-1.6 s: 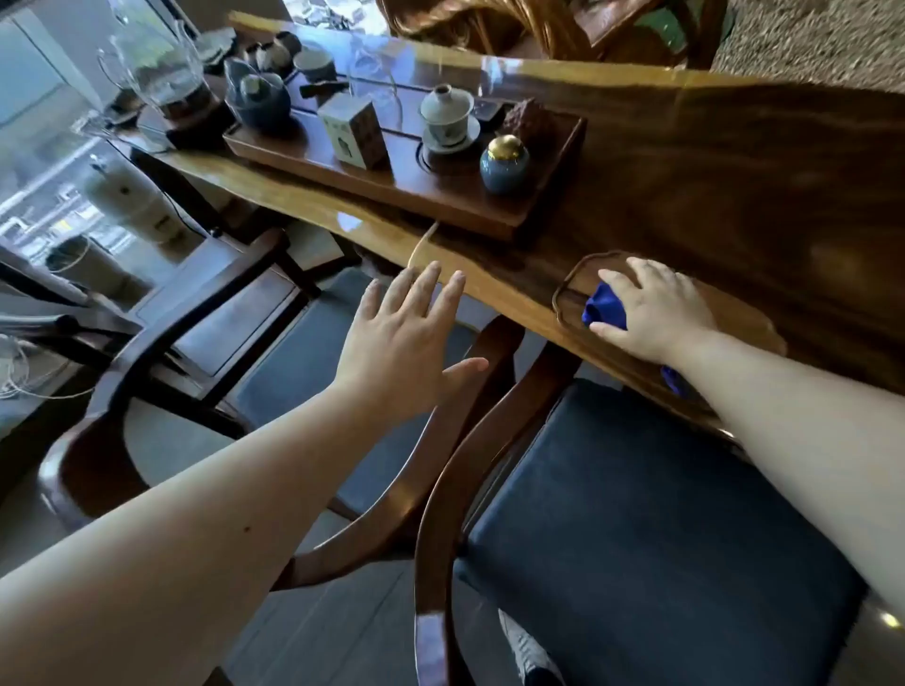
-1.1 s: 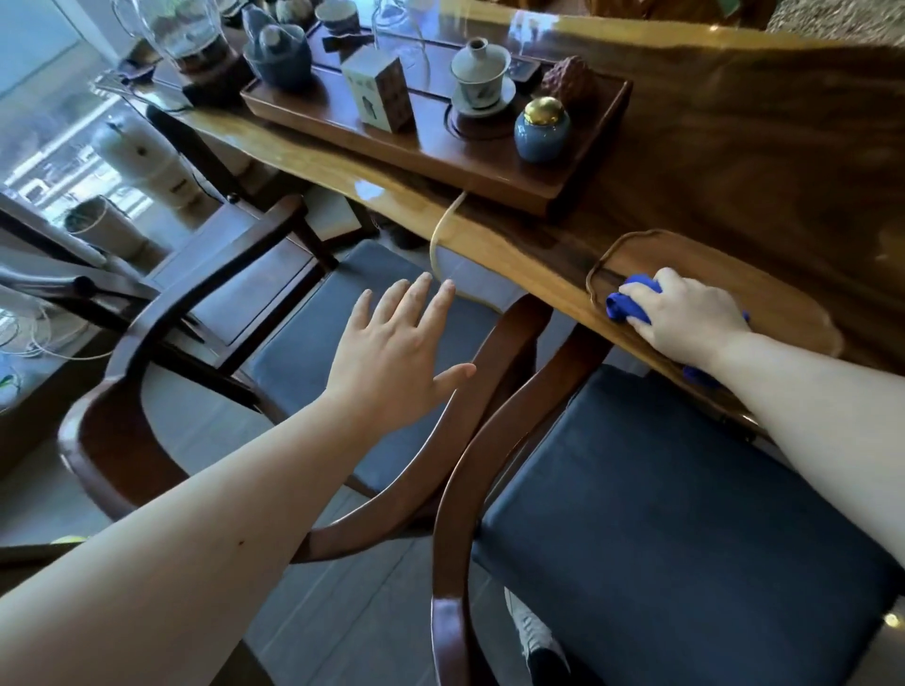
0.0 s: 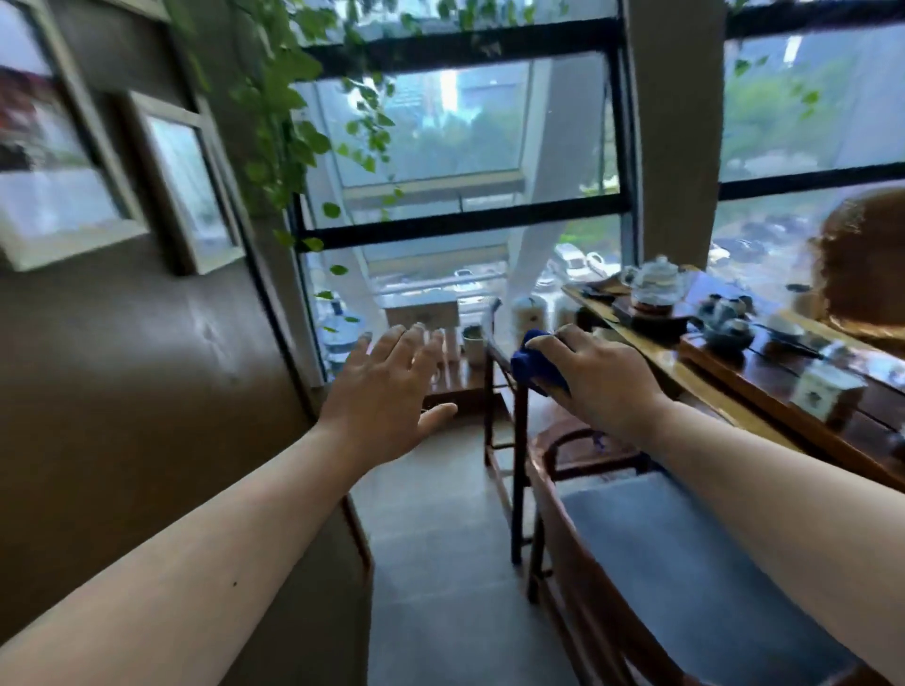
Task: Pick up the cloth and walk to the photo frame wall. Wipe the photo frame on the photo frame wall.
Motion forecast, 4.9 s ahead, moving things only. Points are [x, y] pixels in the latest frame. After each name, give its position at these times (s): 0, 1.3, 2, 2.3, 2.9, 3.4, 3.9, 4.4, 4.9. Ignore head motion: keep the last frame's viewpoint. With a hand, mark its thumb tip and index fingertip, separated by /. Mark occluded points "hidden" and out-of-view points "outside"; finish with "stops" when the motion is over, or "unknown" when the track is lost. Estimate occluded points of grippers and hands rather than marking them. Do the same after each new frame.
blue cloth: [534, 362] [244, 178] [175, 146] [210, 163] [204, 182] [206, 206] [214, 236] [227, 246] [227, 202]
left hand: [454, 405]/[428, 337] [218, 181]/[189, 114] [178, 177]/[140, 88] [183, 185]/[134, 92] [182, 184]/[137, 91] [181, 184]/[137, 91] [181, 184]/[138, 91] [181, 187]/[138, 95] [188, 180]/[141, 90]
right hand: [535, 377]/[539, 347] [232, 178]/[235, 160] [171, 165]/[164, 134] [209, 176]/[205, 154] [205, 199]/[197, 174] [211, 222]/[198, 200] [220, 251]/[204, 230] [229, 255]/[213, 244] [235, 217]/[219, 199]

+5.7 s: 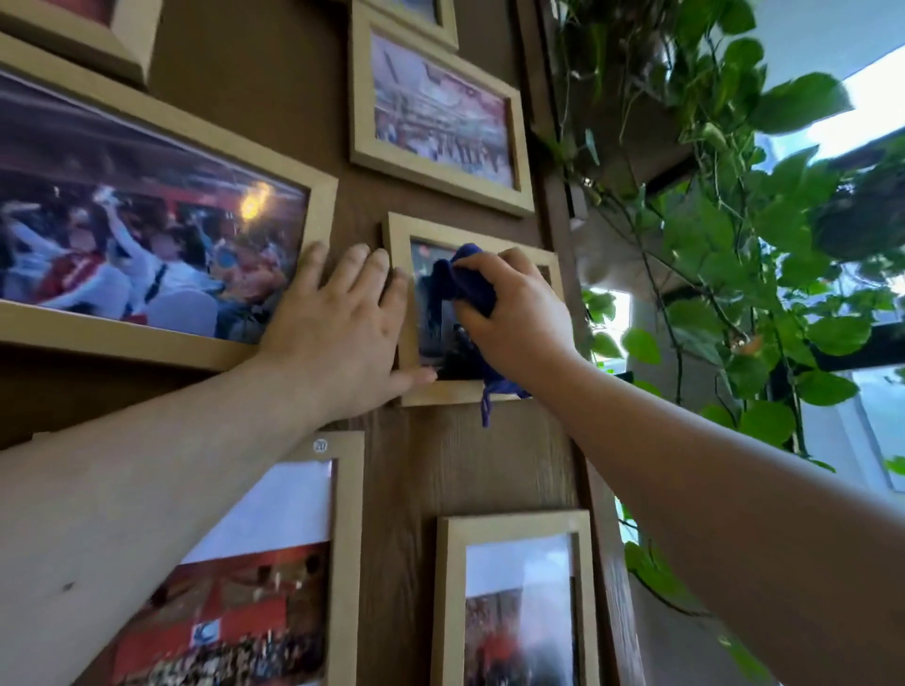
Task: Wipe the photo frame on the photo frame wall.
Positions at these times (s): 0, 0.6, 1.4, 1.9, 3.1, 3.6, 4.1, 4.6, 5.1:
blue cloth: [467, 287] [532, 295] [513, 326] [471, 363] [160, 202] outside [192, 199] [234, 242] [84, 268]
left hand: [440, 362]/[400, 254] [443, 368]/[407, 254] [440, 369]/[403, 255] [444, 369]/[404, 256] outside outside outside outside outside
right hand: [457, 300]/[460, 256] [529, 299]/[534, 269] [507, 341]/[503, 300] [467, 380]/[452, 347] [146, 235]/[155, 169] outside [175, 196]/[204, 152] [222, 250]/[242, 206] [76, 298]/[79, 243]

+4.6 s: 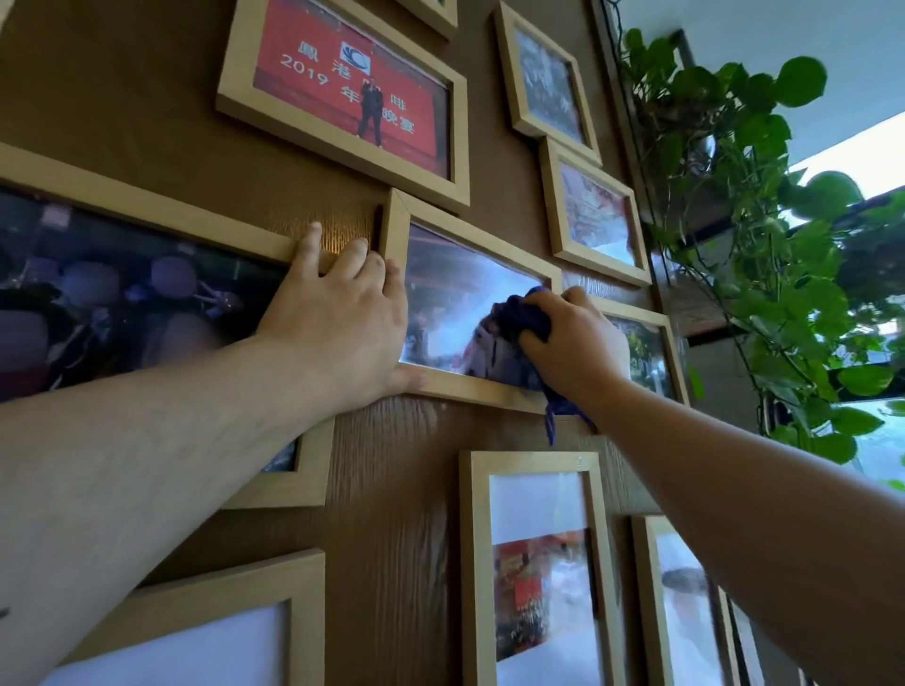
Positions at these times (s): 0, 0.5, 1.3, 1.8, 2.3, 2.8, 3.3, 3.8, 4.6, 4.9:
blue cloth: [523, 322] [473, 346] [485, 366] [596, 429] [516, 515] [582, 498] [528, 502] [521, 526] [594, 553] [527, 610]
left hand: [442, 373]/[396, 251] [443, 369]/[397, 249] [446, 372]/[392, 250] [491, 461]/[470, 358] [512, 572]/[505, 431] [512, 582]/[499, 434] stops
right hand: [522, 329]/[525, 297] [474, 365]/[462, 328] [477, 365]/[469, 347] [584, 438]/[581, 400] [499, 543]/[499, 485] [566, 506]/[573, 482] [520, 526]/[526, 493] [509, 554]/[515, 513] [578, 571]/[581, 537] [514, 643]/[515, 591]

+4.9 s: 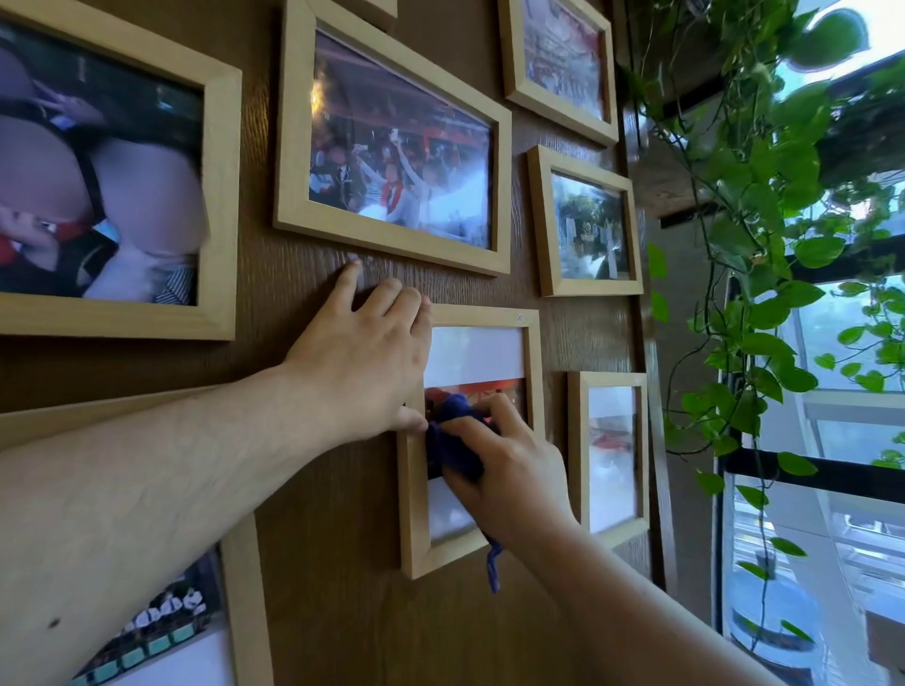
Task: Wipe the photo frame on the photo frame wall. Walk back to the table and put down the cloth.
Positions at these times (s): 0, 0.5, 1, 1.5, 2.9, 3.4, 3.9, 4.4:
blue cloth: [455, 441] [461, 464] [496, 470] [482, 513] [771, 561] outside hidden hidden
left hand: [437, 417]/[429, 287] [437, 417]/[428, 287] [434, 419]/[424, 288] [429, 422]/[422, 291] [723, 640]/[697, 570] outside unknown
right hand: [442, 466]/[446, 427] [448, 492]/[450, 454] [489, 498]/[485, 464] [477, 548]/[464, 508] [780, 588]/[760, 557] outside unknown

